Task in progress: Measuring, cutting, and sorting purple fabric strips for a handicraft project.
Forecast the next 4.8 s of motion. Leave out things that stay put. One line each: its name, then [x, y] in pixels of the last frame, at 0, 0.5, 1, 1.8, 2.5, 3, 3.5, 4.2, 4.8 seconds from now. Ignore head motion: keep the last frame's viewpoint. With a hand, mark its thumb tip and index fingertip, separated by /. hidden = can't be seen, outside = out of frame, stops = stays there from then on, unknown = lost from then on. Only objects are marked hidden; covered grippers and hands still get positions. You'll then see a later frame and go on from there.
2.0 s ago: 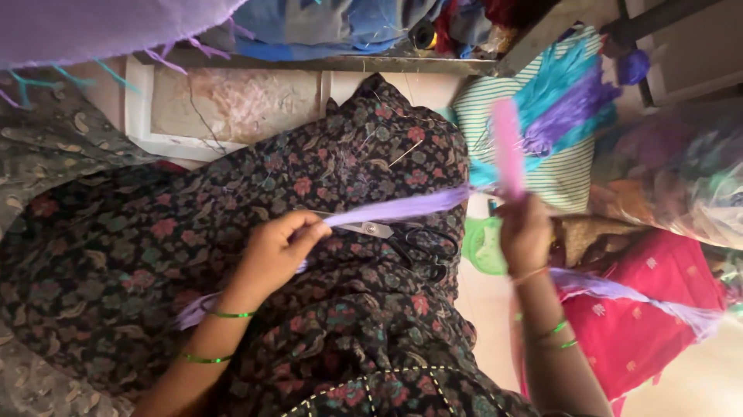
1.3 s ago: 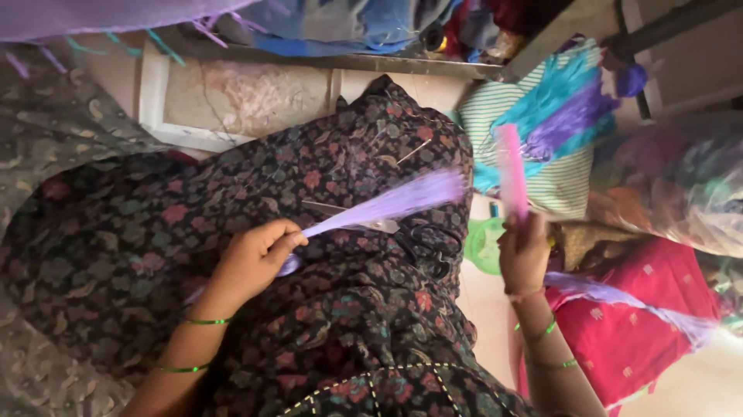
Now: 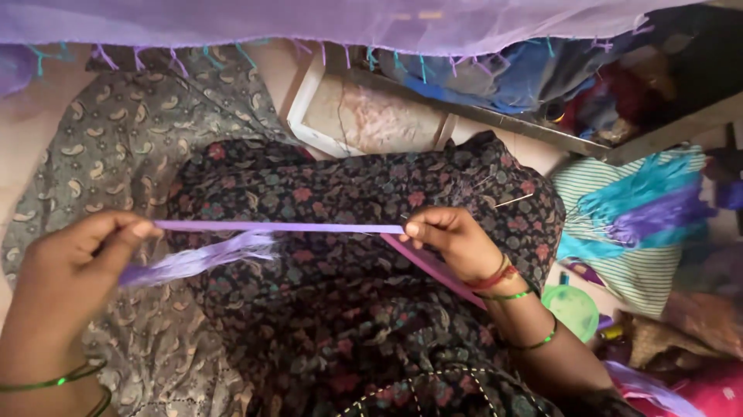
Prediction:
lavender thread bundle: [209, 227] [295, 239] [297, 250] [286, 246] [290, 240] [285, 242] [290, 236] stops
black-handled scissors: [469, 266] [469, 266] [469, 266] [495, 285] [476, 250] [459, 191] stops
long metal needle: [513, 200] [513, 200] [513, 200] [513, 200] [513, 200] [513, 200] [488, 211] [445, 228] [439, 222]
left hand: [150, 232]/[154, 225] [420, 238]/[428, 207] [424, 239]/[420, 235] [408, 190]/[411, 193] [417, 197]/[419, 200] [416, 209]/[414, 212] [428, 218]/[427, 217] stops
right hand: [412, 229]/[406, 236] [421, 228]/[413, 225] [491, 248]/[488, 245] [504, 344]/[502, 330] [469, 326]/[473, 315] [531, 248]/[526, 241] [526, 228]/[524, 225] [450, 242]/[452, 233] [436, 237]/[446, 232]

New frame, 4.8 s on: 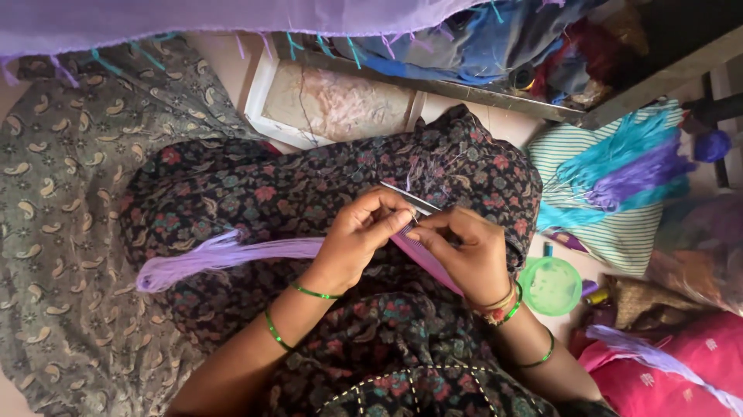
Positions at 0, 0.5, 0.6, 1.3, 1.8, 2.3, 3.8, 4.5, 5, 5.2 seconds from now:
lavender thread bundle: [261, 250] [265, 249] [264, 249] [264, 257] [265, 258] [282, 243] [301, 242] [295, 246] [281, 252] [349, 191]
long metal needle: [414, 220] [415, 231] [420, 245] hidden hidden hidden hidden hidden [437, 259] [420, 259]
left hand: [405, 217]/[406, 216] [408, 221]/[410, 220] [408, 222]/[409, 222] [414, 242]/[412, 237] [412, 236]/[413, 230] [413, 234]/[410, 226] [421, 273]/[435, 261] [411, 271]/[415, 262] [400, 233]/[395, 204] [331, 172]/[315, 152]
right hand: [414, 235]/[424, 228] [414, 239]/[420, 233] [415, 238]/[428, 229] [424, 229]/[422, 228] [418, 234]/[416, 219] [445, 207]/[432, 204] [478, 248]/[477, 235] [455, 263]/[444, 244] [459, 236]/[453, 243] [445, 236]/[439, 239]

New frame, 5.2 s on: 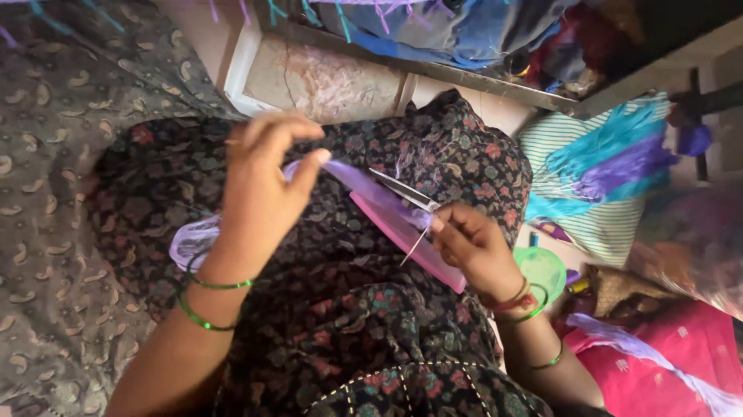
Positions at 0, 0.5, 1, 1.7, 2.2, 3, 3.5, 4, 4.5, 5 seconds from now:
lavender thread bundle: [342, 174] [280, 202] [286, 197] [295, 201] [410, 156] [365, 176] [361, 157] [398, 165] [381, 185] [559, 185]
long metal needle: [414, 247] hidden hidden hidden hidden hidden hidden hidden hidden outside
left hand: [326, 152]/[310, 129] [382, 229]/[382, 234] [377, 214]/[372, 216] [268, 88]/[270, 98] [279, 134]/[269, 135] [224, 162]/[230, 168] [336, 181]/[338, 195] [370, 210]/[367, 222] [302, 140]/[308, 150] [487, 195]/[511, 136]
right hand: [439, 224]/[432, 227] [419, 222]/[399, 218] [394, 207]/[396, 211] [347, 325]/[332, 323] [576, 165]/[573, 173] [503, 190]/[499, 202] [432, 210]/[434, 186] [406, 225]/[403, 230] [465, 222]/[454, 229] outside

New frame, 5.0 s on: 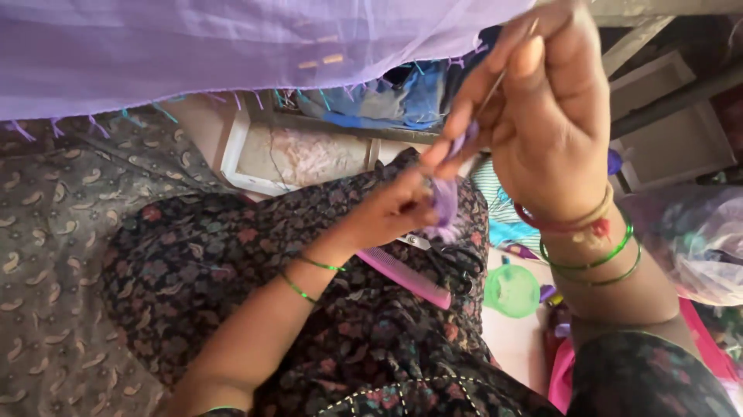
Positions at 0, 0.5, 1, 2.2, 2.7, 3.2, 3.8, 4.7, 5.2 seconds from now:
lavender thread bundle: [445, 185] [544, 118] [443, 158] [402, 203] [539, 148] [549, 164] [555, 172] stops
left hand: [431, 216]/[441, 166] [390, 221]/[385, 235] [324, 151]/[324, 146] [435, 208]/[423, 194] [393, 239]/[389, 240] [336, 244]/[335, 235] [324, 248]/[321, 242] [338, 212]/[339, 211] [324, 171]/[305, 139]
right hand: [541, 39]/[513, 57] [686, 20]/[624, 32] [497, 130]/[501, 126] [449, 174]/[450, 170] unknown

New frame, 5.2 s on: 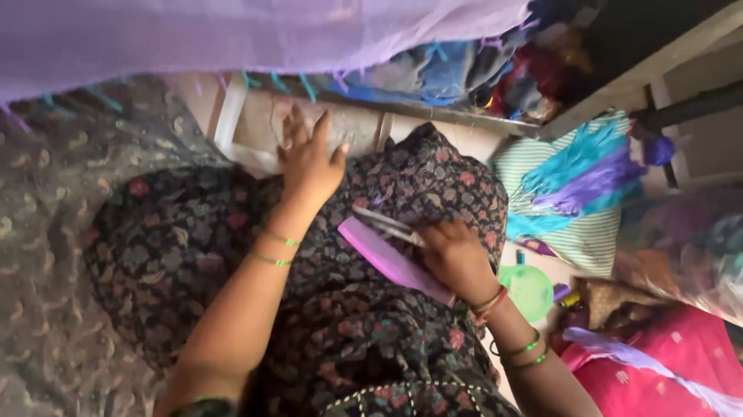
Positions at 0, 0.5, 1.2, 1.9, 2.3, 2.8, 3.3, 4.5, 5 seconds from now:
gold thread spool: hidden hidden [534, 108] [592, 158] [428, 208] [568, 66] hidden hidden hidden
gold thread spool: hidden hidden hidden hidden hidden hidden hidden [524, 155] [478, 110]
left hand: [347, 157]/[330, 119] [308, 210]/[303, 196] [330, 219]/[329, 208] [285, 197]/[299, 197] [379, 223]/[382, 179] [337, 232]/[343, 226] [362, 228]/[368, 223] [200, 206]/[228, 216] [192, 221]/[201, 221]
right hand: [426, 251]/[421, 230] [503, 121]/[505, 106] [512, 126]/[520, 114] [599, 160]/[595, 150] [420, 210]/[445, 195] [575, 71]/[578, 60] [465, 177]/[460, 169] [541, 138]/[537, 138] [520, 128]/[517, 121]

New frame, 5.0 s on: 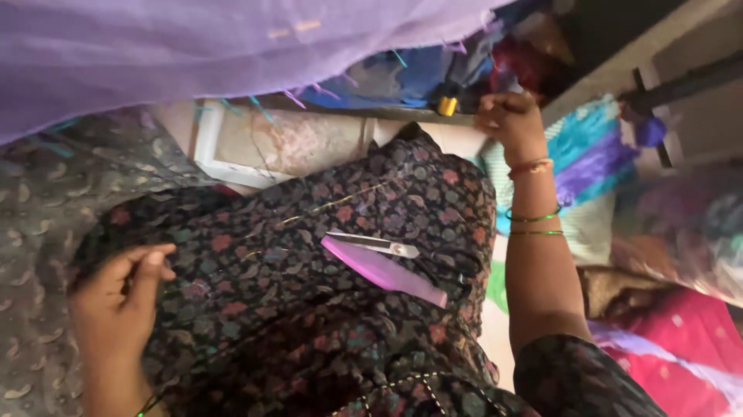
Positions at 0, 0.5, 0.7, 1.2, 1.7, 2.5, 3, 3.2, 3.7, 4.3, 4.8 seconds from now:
gold thread spool: hidden hidden hidden [549, 216] [466, 199] hidden hidden hidden hidden [438, 169] [468, 206]
left hand: [153, 252]/[164, 251] [212, 250]/[205, 245] [219, 242]/[212, 238] [359, 211]/[360, 209] [269, 226]/[276, 232] [298, 250]/[307, 255] [275, 223]/[289, 225] [277, 235]/[290, 239] [267, 231]/[284, 234] [252, 237]/[263, 244] [273, 239]/[278, 240]
right hand: [489, 115]/[485, 108] [477, 201]/[475, 184] [483, 196]/[483, 180] [570, 189]/[557, 190] [446, 160]/[443, 173] [417, 236]/[414, 233] [317, 311]/[310, 306] [284, 334]/[269, 332] [264, 381]/[251, 385] [430, 129]/[424, 127] [451, 167]/[450, 172]

